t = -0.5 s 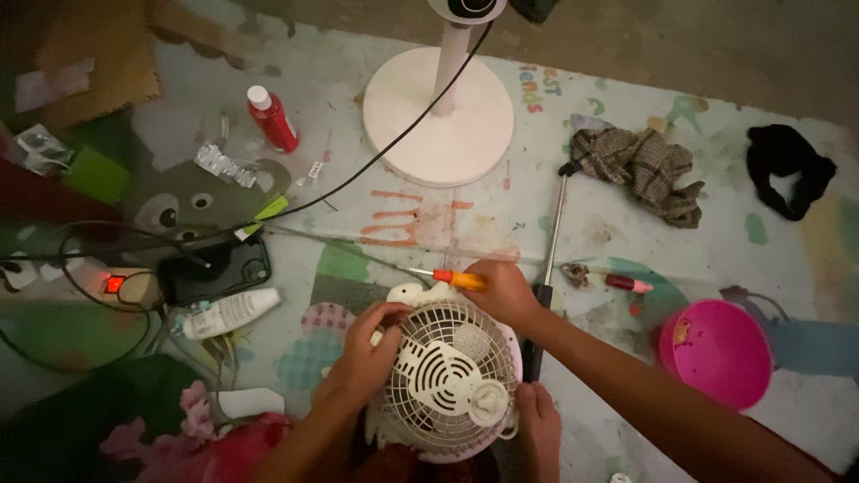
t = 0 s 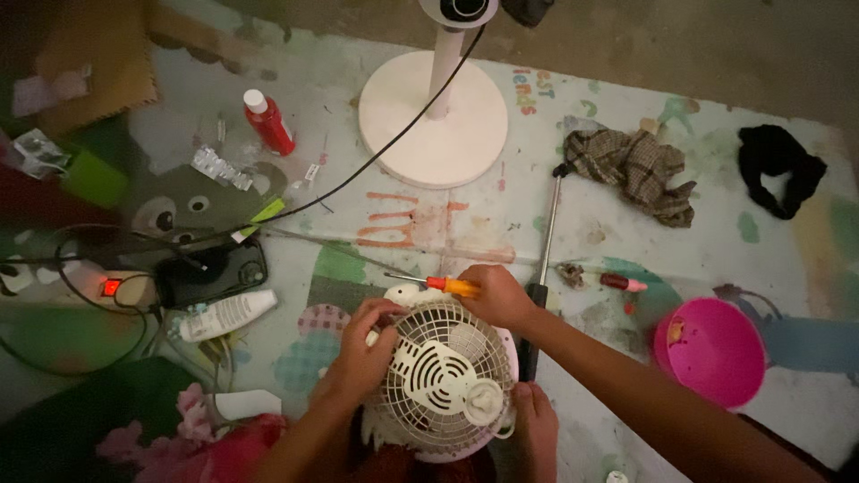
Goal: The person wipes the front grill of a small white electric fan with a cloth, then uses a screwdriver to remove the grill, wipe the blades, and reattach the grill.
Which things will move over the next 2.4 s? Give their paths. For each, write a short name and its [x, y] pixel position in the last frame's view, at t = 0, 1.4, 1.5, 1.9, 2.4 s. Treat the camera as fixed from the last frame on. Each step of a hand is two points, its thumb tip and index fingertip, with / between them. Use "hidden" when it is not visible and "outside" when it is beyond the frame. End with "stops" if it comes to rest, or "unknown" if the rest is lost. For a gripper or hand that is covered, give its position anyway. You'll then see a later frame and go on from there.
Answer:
orange-handled screwdriver: [447, 284] [514, 302] [516, 304] [511, 302] hidden
left hand: [389, 332]/[402, 315] [432, 279]/[441, 253] [445, 290]/[447, 252] [447, 311]/[432, 308] [444, 269]/[424, 209]
right hand: [458, 299]/[462, 288] [531, 314]/[526, 294] [528, 318]/[521, 298] [524, 315]/[515, 295] [438, 280]/[425, 240]

